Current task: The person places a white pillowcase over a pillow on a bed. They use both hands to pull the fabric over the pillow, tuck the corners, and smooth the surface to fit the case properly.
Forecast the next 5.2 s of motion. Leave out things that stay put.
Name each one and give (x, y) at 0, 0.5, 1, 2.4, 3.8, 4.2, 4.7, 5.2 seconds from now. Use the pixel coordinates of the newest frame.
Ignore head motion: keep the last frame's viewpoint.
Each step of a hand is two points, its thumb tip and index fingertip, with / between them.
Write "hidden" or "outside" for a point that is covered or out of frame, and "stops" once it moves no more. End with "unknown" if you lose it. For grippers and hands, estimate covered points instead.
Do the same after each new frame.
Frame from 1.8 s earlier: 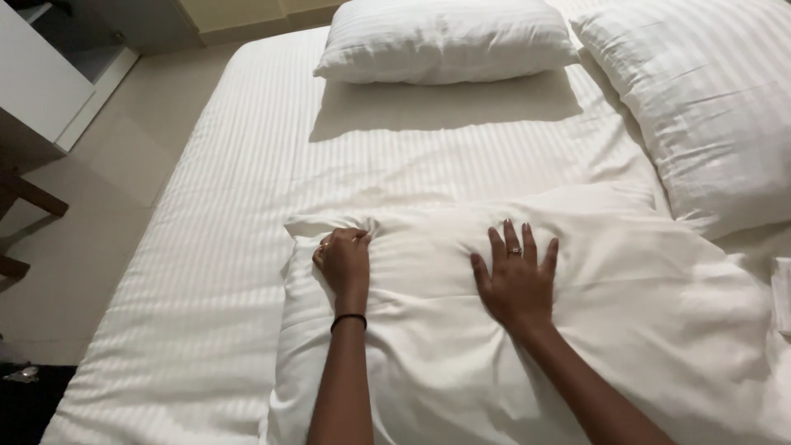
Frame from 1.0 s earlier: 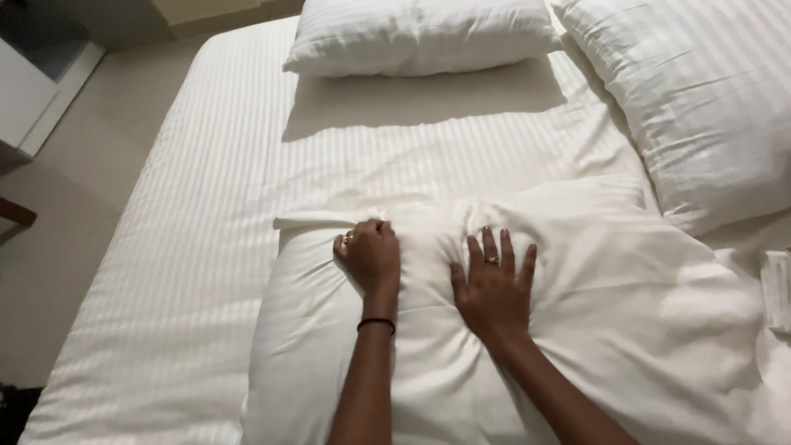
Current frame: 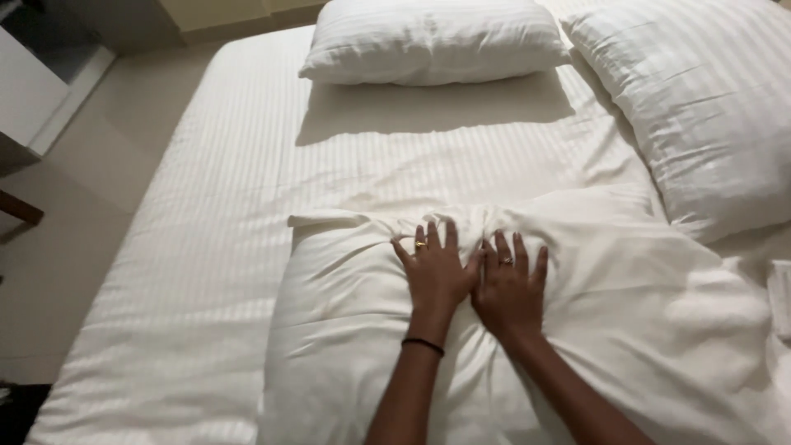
cream-white striped pillow in pillowcase: (507, 328) (500, 335) (499, 332) (498, 337) (510, 277) (485, 311) (495, 313) (493, 298)
left hand: (476, 247)/(441, 227) (479, 276)/(453, 238) (484, 277)/(455, 235) (533, 397)/(499, 341) (172, 247)/(188, 244) (412, 300)/(382, 272) (464, 271)/(430, 241) (465, 235)/(447, 222)
right hand: (475, 267)/(488, 240) (584, 253)/(599, 223) (670, 207)/(684, 228) (730, 324)/(745, 327) (769, 176)/(746, 177) (579, 262)/(596, 226) (504, 264)/(510, 229) (473, 233)/(467, 215)

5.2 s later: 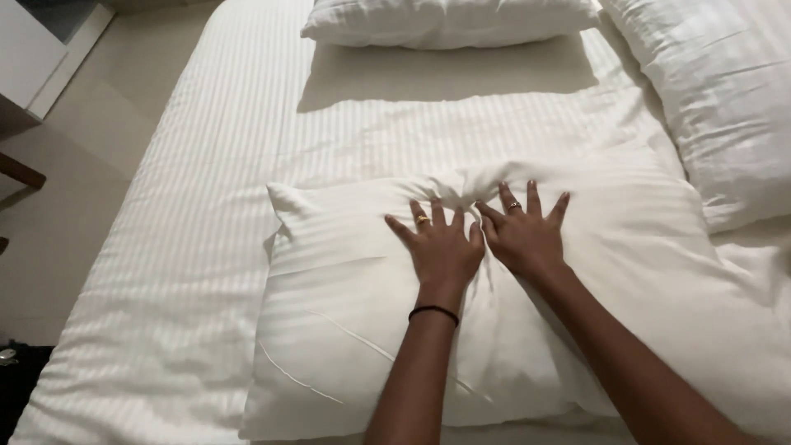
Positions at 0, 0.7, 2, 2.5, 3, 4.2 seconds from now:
cream-white striped pillow in pillowcase: (501, 294) (489, 311) (488, 316) (493, 310) (497, 308) (501, 281)
left hand: (475, 226)/(456, 209) (317, 262)/(300, 251) (445, 345)/(412, 299) (275, 344)/(269, 341) (258, 344)/(280, 362) (254, 350)/(265, 359)
right hand: (483, 223)/(479, 203) (604, 212)/(614, 186) (642, 335)/(664, 289) (739, 311)/(764, 318) (749, 322)/(746, 340) (762, 324)/(772, 335)

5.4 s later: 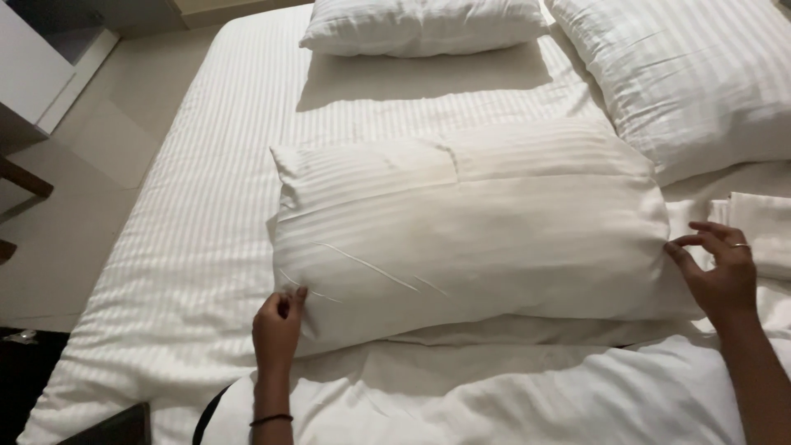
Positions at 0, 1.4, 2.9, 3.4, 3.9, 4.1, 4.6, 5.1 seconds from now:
left hand: (305, 290)/(294, 313) (275, 295)/(270, 303) (279, 280)/(283, 291) (259, 259)/(264, 278) (296, 255)/(294, 263) (292, 253)/(291, 262) (301, 256)/(300, 266) (292, 275)/(285, 289)
right hand: (666, 251)/(681, 252) (683, 246)/(677, 256) (642, 266)/(649, 280) (636, 269)/(643, 284) (639, 220)/(646, 244) (643, 181)/(652, 204) (647, 187)/(643, 206) (661, 204)/(671, 222)

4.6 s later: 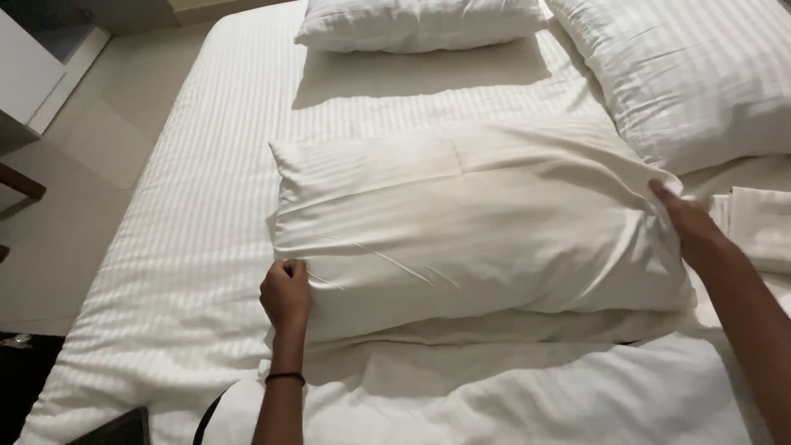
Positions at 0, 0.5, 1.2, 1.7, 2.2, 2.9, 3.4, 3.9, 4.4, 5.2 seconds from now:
cream-white striped pillow in pillowcase: (472, 225) (480, 223) (470, 227) (472, 229) (467, 233) (467, 258) (470, 254) (459, 260) (458, 258) (465, 241)
left hand: (299, 260)/(298, 270) (290, 280)/(283, 294) (252, 299)/(263, 309) (267, 304)/(277, 334) (282, 294)/(291, 317) (347, 271)/(301, 255) (382, 218)/(354, 196) (360, 201)/(331, 192) (347, 191)/(321, 187) (288, 168)/(286, 176)
right hand: (650, 188)/(645, 206) (663, 205)/(673, 222) (696, 257)/(705, 261) (681, 290)/(682, 280) (645, 258)/(657, 259) (676, 227)/(677, 245) (643, 200)/(631, 185) (559, 174)/(587, 158) (568, 152)/(573, 152) (577, 116)/(582, 123)

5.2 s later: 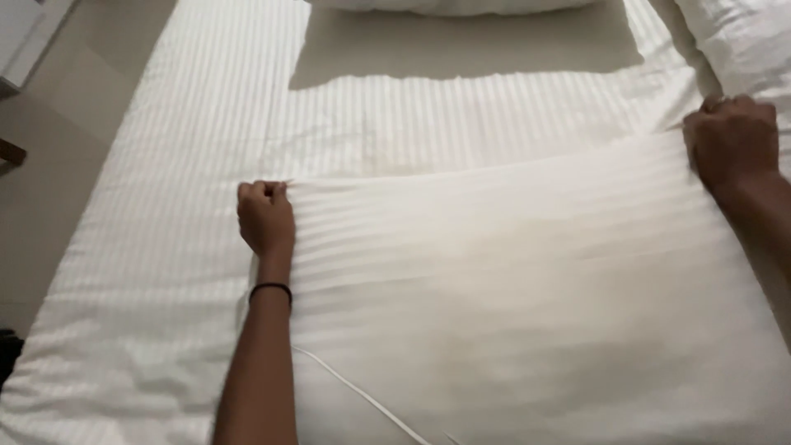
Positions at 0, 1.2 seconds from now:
cream-white striped pillow in pillowcase: (513, 303) (506, 278)
left hand: (281, 184)/(278, 195) (303, 195)/(292, 201)

